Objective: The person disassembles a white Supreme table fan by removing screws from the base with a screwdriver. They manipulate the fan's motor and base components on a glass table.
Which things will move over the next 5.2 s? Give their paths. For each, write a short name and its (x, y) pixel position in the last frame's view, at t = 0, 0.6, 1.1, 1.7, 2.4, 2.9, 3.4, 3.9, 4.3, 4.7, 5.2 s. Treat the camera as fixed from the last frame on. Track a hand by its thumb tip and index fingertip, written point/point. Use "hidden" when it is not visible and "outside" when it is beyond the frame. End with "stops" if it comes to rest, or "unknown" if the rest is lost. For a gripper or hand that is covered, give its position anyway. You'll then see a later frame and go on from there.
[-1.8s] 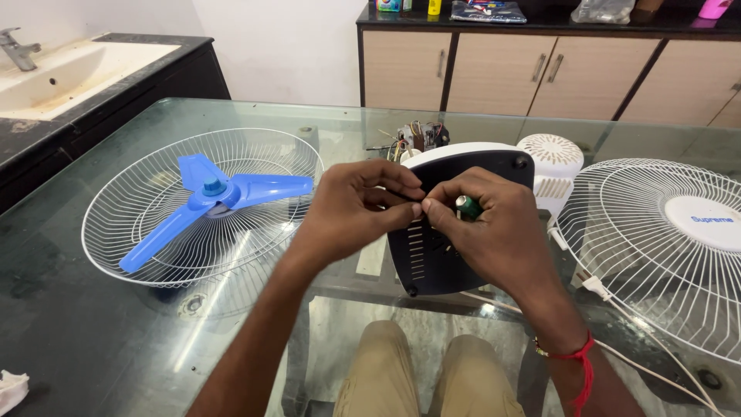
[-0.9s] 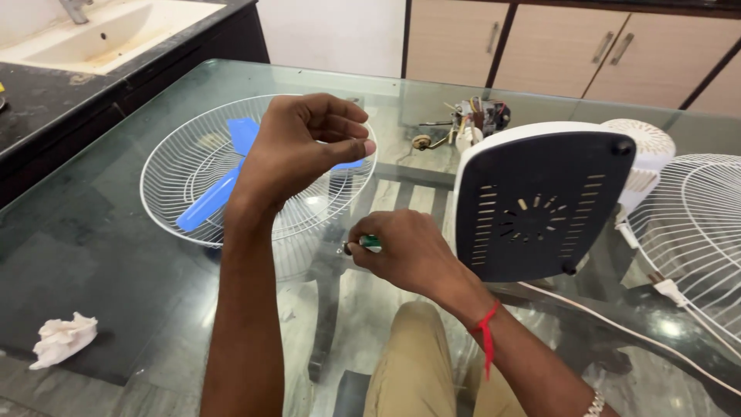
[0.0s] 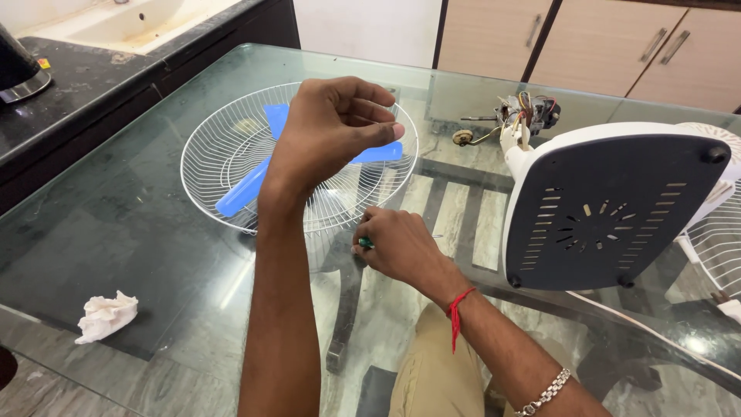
green screwdriver: (365, 242) (418, 214) (597, 189) outside outside outside outside (711, 263) (711, 252) (718, 248) (721, 245)
white fan base with black bottom plate: (602, 212) (602, 212) (602, 212) (601, 217) (590, 216) (550, 213) (542, 226) (541, 228) (535, 227) stops
left hand: (400, 132)/(389, 104) (411, 134)/(401, 111) (455, 156)/(444, 133) (554, 166)/(497, 124) (554, 186)/(552, 141) (507, 172)/(513, 133) (525, 212)/(510, 131) (652, 199)/(630, 114) (655, 192)/(619, 138) stops
right hand: (359, 249)/(360, 247) (397, 223)/(390, 205) (576, 171)/(561, 167) outside outside outside (713, 234)/outside (649, 252)/(712, 246) (648, 241)/(711, 236) (655, 236)/(715, 232) (660, 235)/(724, 228)

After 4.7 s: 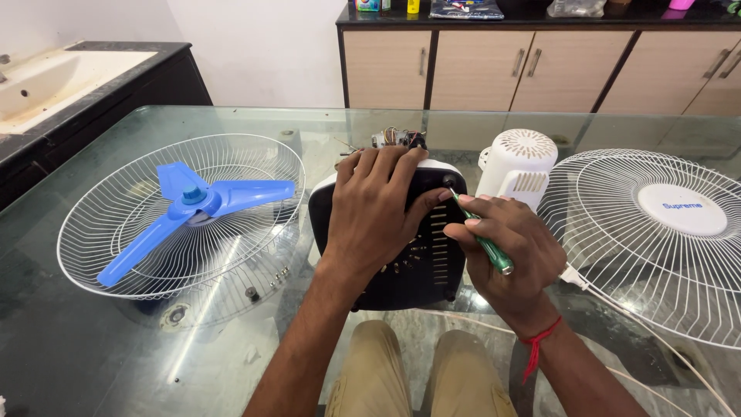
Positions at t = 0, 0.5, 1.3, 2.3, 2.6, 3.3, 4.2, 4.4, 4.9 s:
green screwdriver: (483, 233) (485, 230) (471, 221) (471, 225) (472, 223) (466, 226) (471, 224) (475, 221) (469, 225)
right hand: (445, 231)/(475, 220) (449, 229)/(480, 216) (443, 229)/(459, 230) (451, 232)/(473, 216) (452, 234)/(479, 209) (473, 260)/(470, 212) (482, 248)/(485, 208) (464, 233)/(483, 248) (460, 255)/(476, 224)

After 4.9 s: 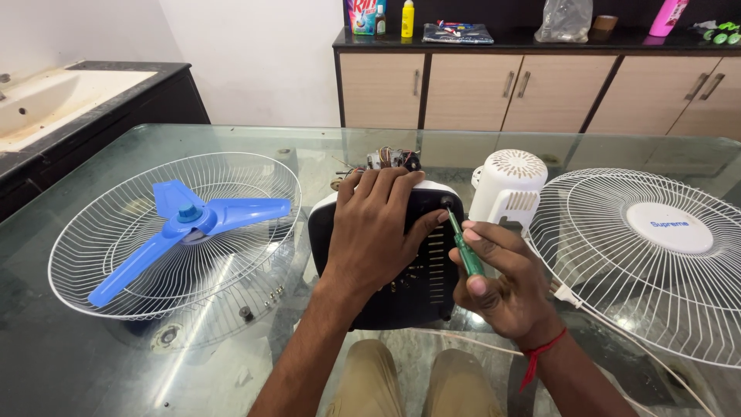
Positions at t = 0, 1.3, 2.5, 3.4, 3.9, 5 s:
right hand: (457, 274)/(472, 244) (451, 240)/(491, 271) (462, 238)/(503, 268) (447, 254)/(490, 280) (448, 250)/(486, 272) (448, 244)/(480, 265)

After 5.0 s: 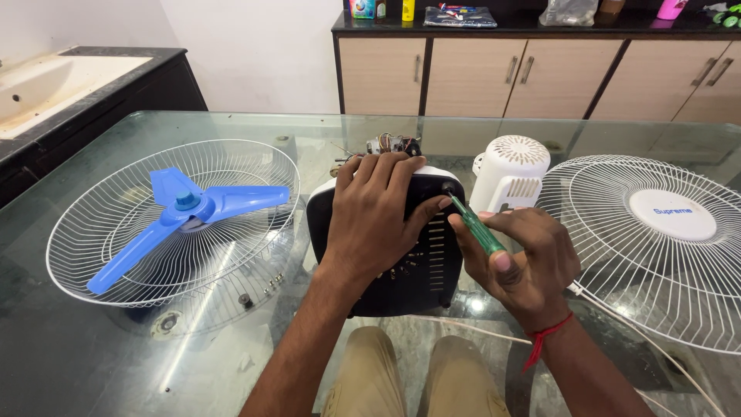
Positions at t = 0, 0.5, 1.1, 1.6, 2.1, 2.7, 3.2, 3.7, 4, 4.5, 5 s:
right hand: (453, 228)/(487, 248) (456, 238)/(460, 244) (447, 229)/(495, 256) (450, 256)/(471, 226) (447, 233)/(492, 266) (459, 242)/(469, 230) (450, 233)/(479, 253) (441, 240)/(462, 258) (449, 230)/(476, 248) (454, 231)/(488, 244) (458, 254)/(476, 222)

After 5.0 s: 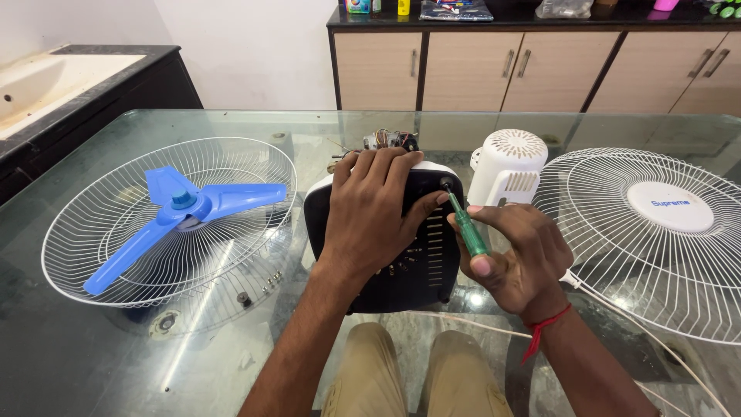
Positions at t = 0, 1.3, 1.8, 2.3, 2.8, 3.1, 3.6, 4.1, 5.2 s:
right hand: (454, 251)/(472, 218) (450, 226)/(462, 256) (454, 223)/(473, 265) (449, 221)/(488, 245) (451, 224)/(472, 257) (448, 224)/(471, 254) (453, 226)/(475, 260) (449, 223)/(475, 253) (449, 230)/(469, 259)

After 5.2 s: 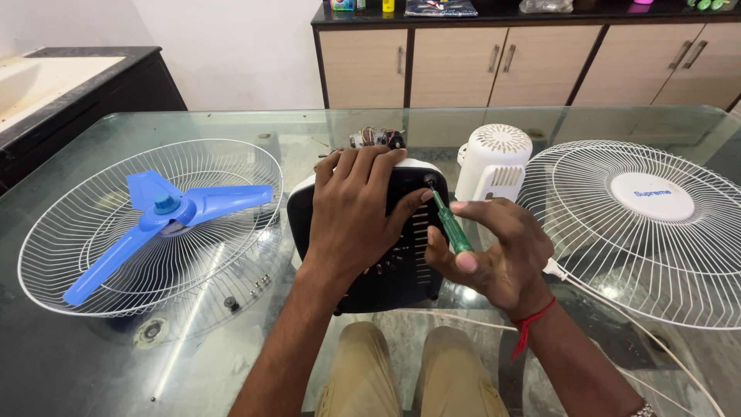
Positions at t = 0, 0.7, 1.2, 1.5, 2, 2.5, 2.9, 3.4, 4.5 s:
right hand: (433, 226)/(450, 254) (435, 224)/(455, 247) (438, 222)/(464, 246) (437, 223)/(469, 246) (435, 226)/(447, 254) (435, 224)/(449, 252) (428, 228)/(448, 250) (438, 226)/(462, 248) (433, 223)/(446, 257)

